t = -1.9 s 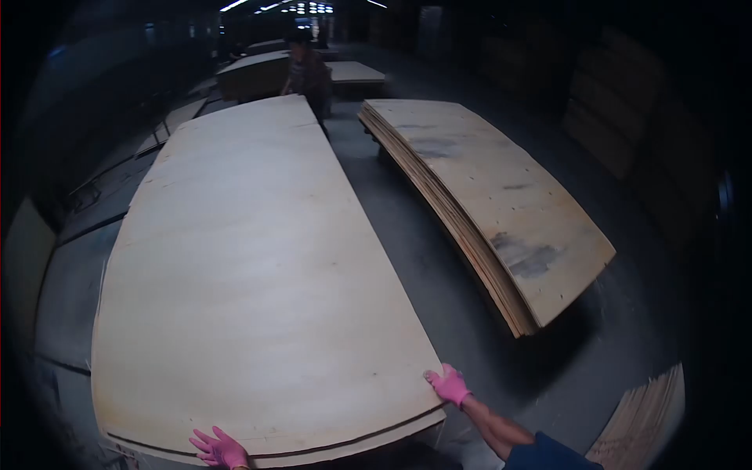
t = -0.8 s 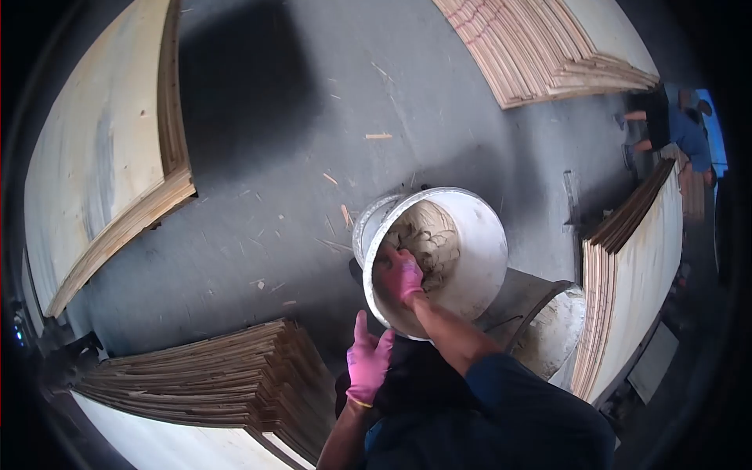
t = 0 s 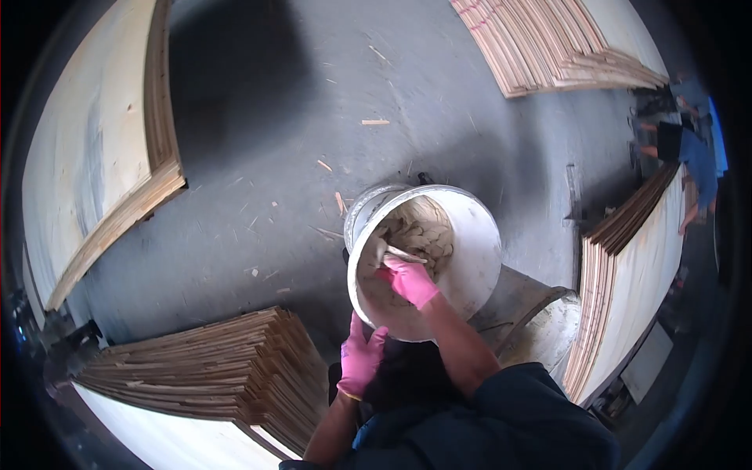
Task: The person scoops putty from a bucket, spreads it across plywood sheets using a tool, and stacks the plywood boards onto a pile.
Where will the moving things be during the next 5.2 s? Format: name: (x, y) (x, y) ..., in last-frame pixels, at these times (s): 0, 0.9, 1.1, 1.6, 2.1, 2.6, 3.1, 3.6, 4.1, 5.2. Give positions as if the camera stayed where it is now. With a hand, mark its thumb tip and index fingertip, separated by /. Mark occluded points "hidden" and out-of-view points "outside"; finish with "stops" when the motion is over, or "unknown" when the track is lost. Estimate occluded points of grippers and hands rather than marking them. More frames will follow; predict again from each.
putty scraper with putty: (397, 251) outside outside outside outside outside outside outside outside outside
left hand: (386, 331)/(359, 313) outside outside outside outside outside outside outside outside outside
right hand: (385, 260)/(379, 255) outside outside outside outside outside outside outside outside outside

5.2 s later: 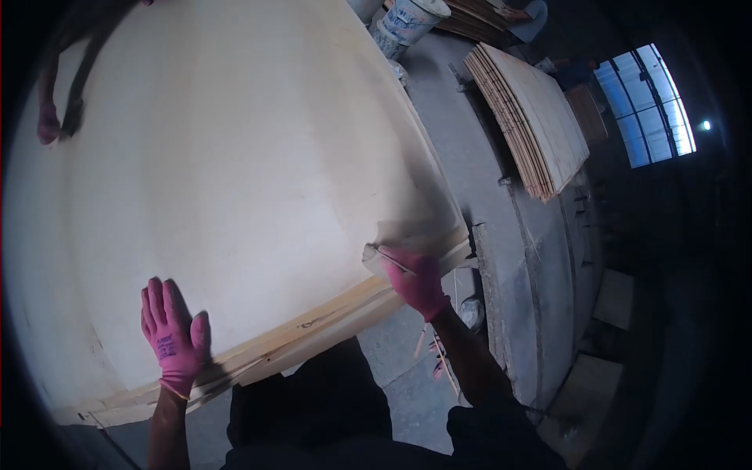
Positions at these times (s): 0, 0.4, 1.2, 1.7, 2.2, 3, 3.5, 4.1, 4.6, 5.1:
putty scraper with putty: (383, 258) (405, 179) (219, 322) (146, 284) (120, 362) (53, 193) (76, 297) (62, 390) hidden hidden
left hand: (192, 312)/(158, 281) (78, 323)/(61, 312) (81, 328)/(59, 317) unknown
right hand: (385, 260)/(384, 247) (406, 185)/(406, 176) (217, 320)/(216, 307) (146, 289)/(151, 279) (119, 362)/(121, 350) (49, 197)/(57, 185) (76, 298)/(74, 287) (60, 387)/(59, 380) unknown

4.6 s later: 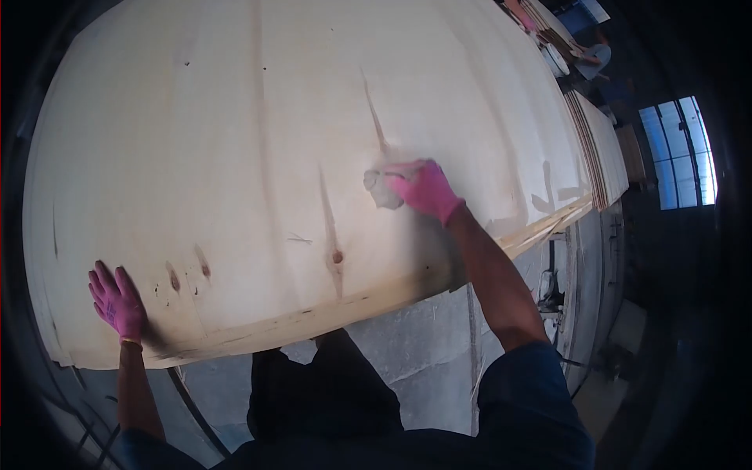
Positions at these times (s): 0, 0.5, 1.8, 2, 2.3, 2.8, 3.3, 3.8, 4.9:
putty scraper with putty: (385, 183) (281, 247) (175, 261) (170, 259) (157, 344) (56, 260) (47, 319) (36, 316) hidden
right hand: (392, 182)/(398, 174) (284, 252)/(289, 240) (181, 254)/(177, 235) (173, 262)/(172, 243) (161, 349)/(153, 333) (55, 271)/(61, 256) (49, 325)/(48, 316) (35, 320)/(38, 312) unknown

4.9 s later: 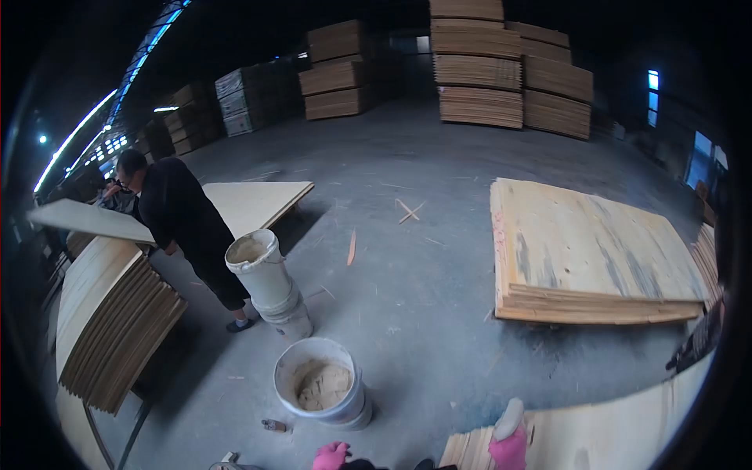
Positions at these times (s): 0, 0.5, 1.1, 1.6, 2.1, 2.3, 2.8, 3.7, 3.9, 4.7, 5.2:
putty scraper with putty: (510, 421) (507, 240) (503, 174) (500, 152) (519, 146) (518, 154) (506, 181) (508, 181) (501, 183) (533, 185) (548, 200)
left hand: (345, 447)/(347, 448) (403, 276)/(405, 282) unknown
right hand: (494, 432)/(499, 426) (498, 246)/(503, 237) unknown

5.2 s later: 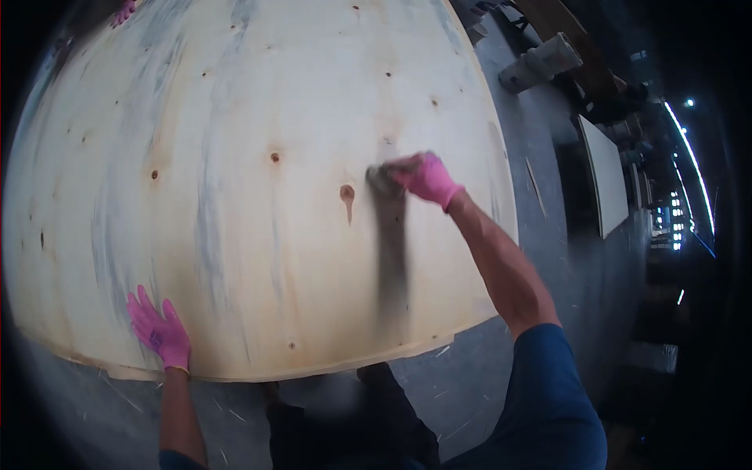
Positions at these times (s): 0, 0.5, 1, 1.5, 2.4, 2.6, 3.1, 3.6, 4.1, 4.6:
putty scraper with putty: (390, 175) (304, 298) (184, 94) (162, 277) (93, 345) (67, 292) (57, 318) (66, 331) (63, 340) (24, 195)
left hand: (162, 303)/(137, 288) (172, 303)/(141, 281) (89, 242)/(69, 232) (85, 264)/(69, 242) (60, 304)/(47, 288) (48, 303)/(39, 286) (30, 296)/(23, 289) (30, 298)/(22, 285) unknown
right hand: (395, 177)/(391, 172) (306, 299)/(306, 294) (184, 85)/(185, 92) (174, 280)/(162, 261) (93, 347)/(92, 338) (65, 293)/(68, 290) (60, 324)/(55, 313) (63, 332)/(68, 324) (63, 343)/(64, 337) (23, 196)/(25, 192)

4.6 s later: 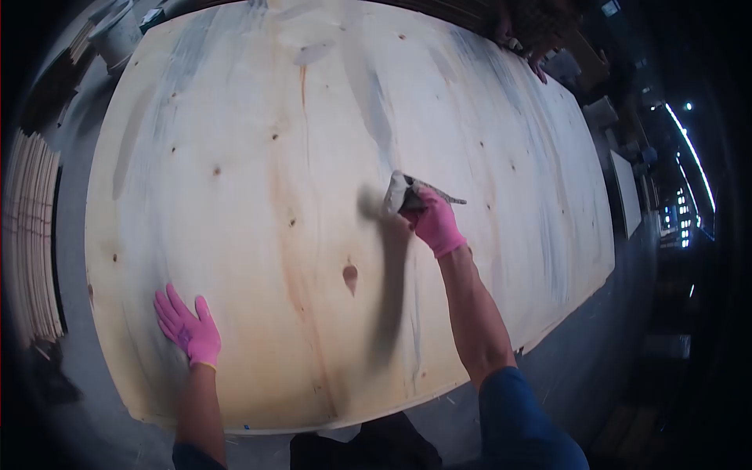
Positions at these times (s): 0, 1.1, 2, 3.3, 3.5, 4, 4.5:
putty scraper with putty: (409, 194) (404, 379) (359, 267) (351, 453) (458, 342) (459, 242) (258, 235)
left hand: (195, 300)/(165, 286) (158, 363)/(141, 348) (162, 366)/(140, 349) (164, 376)/(143, 353) (148, 323)/(128, 306) (145, 315)/(127, 300) (149, 313)/(124, 296)
right hand: (412, 195)/(406, 189) (412, 383)/(405, 373) (360, 260)/(379, 260) (354, 454)/(355, 444) (466, 342)/(464, 331) (462, 240)/(465, 242) (262, 241)/(259, 230)

